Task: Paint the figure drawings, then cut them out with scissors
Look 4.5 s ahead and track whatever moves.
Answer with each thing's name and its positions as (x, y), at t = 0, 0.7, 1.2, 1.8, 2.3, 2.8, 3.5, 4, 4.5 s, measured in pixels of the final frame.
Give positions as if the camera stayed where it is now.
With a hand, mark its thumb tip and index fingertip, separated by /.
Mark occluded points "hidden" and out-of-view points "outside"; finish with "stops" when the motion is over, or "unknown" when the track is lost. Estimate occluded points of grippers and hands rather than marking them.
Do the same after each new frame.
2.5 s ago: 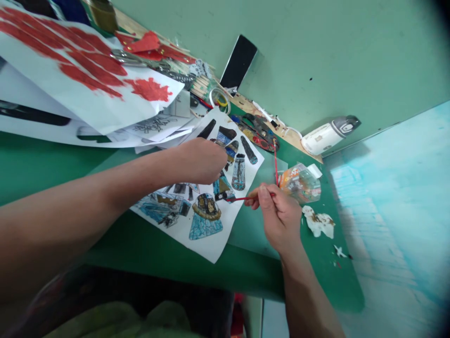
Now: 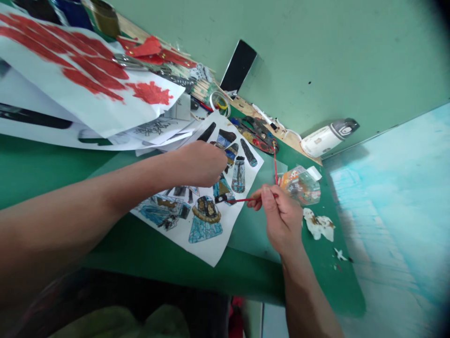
red paintbrush: (247, 199) (246, 198) (248, 199) (260, 192) (290, 171) (301, 137) (260, 117) (257, 115) (254, 113)
thin wooden stick: (229, 146) (229, 146) (229, 147) (229, 147) (232, 156) (232, 156) (228, 157) stops
left hand: (218, 173)/(212, 171) (218, 173)/(211, 171) (217, 171)/(210, 171) (215, 171)/(209, 171) (218, 172)/(218, 175) (219, 178)/(218, 188) (216, 188)/(215, 193) (218, 191)/(216, 192) (221, 191)/(215, 193)
right hand: (264, 192)/(254, 204) (263, 192)/(251, 203) (265, 192)/(254, 203) (287, 182)/(271, 191) (324, 175)/(299, 177) (333, 128)/(310, 141) (266, 106)/(270, 105) unknown

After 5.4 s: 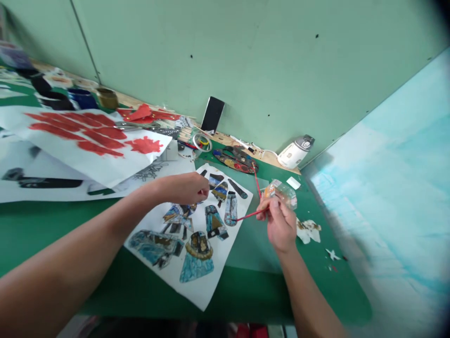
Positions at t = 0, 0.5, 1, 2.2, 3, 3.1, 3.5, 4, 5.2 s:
red paintbrush: (252, 214) (249, 220) (239, 223) (237, 228) (236, 225) (236, 225) (240, 224) stops
left hand: (203, 196)/(202, 202) (210, 204)/(212, 213) (212, 210)/(218, 215) (205, 216)/(218, 229) stops
right hand: (273, 198)/(260, 208) (267, 205)/(257, 218) (260, 212)/(248, 221) (249, 218)/(242, 231) (250, 218)/(242, 228) (250, 218)/(242, 228) (252, 215)/(245, 227) stops

